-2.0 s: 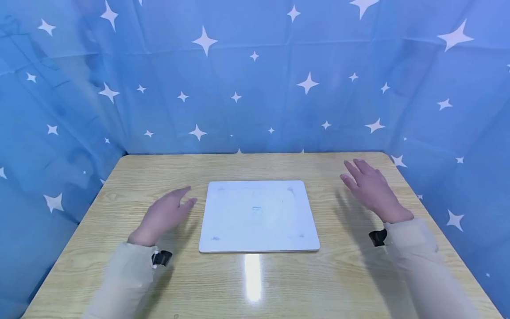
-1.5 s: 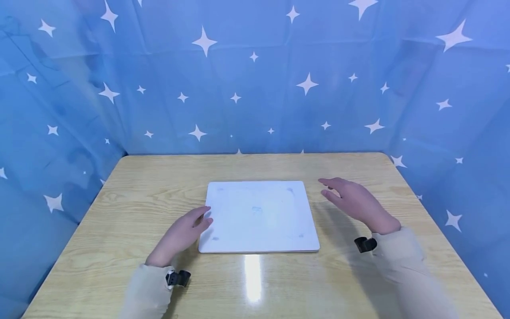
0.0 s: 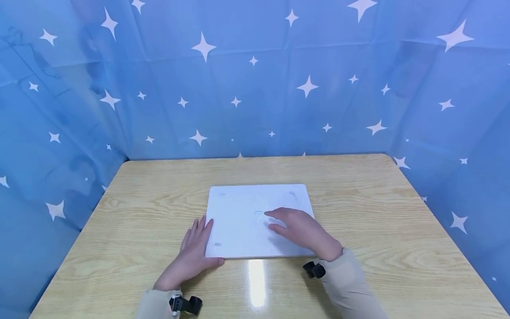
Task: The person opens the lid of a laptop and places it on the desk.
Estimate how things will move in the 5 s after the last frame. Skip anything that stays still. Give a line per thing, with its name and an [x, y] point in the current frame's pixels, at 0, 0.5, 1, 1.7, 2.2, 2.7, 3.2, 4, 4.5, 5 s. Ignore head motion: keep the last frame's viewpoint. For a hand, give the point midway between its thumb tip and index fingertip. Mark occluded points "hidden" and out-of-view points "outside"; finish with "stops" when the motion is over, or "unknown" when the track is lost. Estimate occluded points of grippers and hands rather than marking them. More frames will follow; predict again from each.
right hand: [274, 222] [264, 227] [262, 239] [258, 247] [257, 247] [258, 246] [259, 246] [259, 244] stops

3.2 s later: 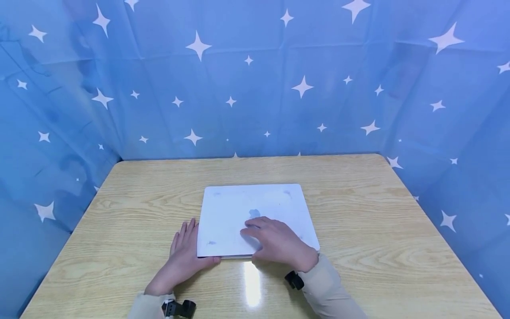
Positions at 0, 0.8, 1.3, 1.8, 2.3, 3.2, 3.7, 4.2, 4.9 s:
right hand: [255, 246] [254, 244] [253, 240] [252, 242] [253, 240] [255, 235] [256, 234] [256, 231] [257, 229]

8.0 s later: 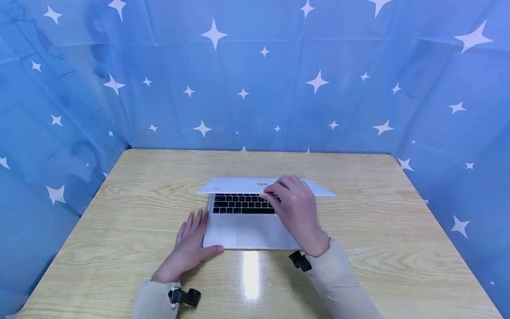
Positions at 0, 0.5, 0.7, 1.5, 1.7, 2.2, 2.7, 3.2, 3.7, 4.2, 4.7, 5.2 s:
silver laptop: [261, 202] [261, 202] [261, 201] [261, 200] [262, 199] [262, 198] [261, 197] [262, 196] [262, 195] stops
right hand: [269, 194] [270, 186] [270, 182] [271, 170] [271, 168] [270, 164] [270, 159] [270, 155] [270, 152] [271, 149] [272, 144] [270, 140]

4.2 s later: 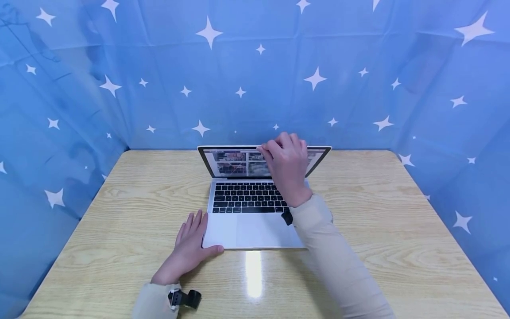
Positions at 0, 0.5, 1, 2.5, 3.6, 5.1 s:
right hand: [268, 148] [269, 143] [268, 138] [266, 138] [261, 135] [264, 130]

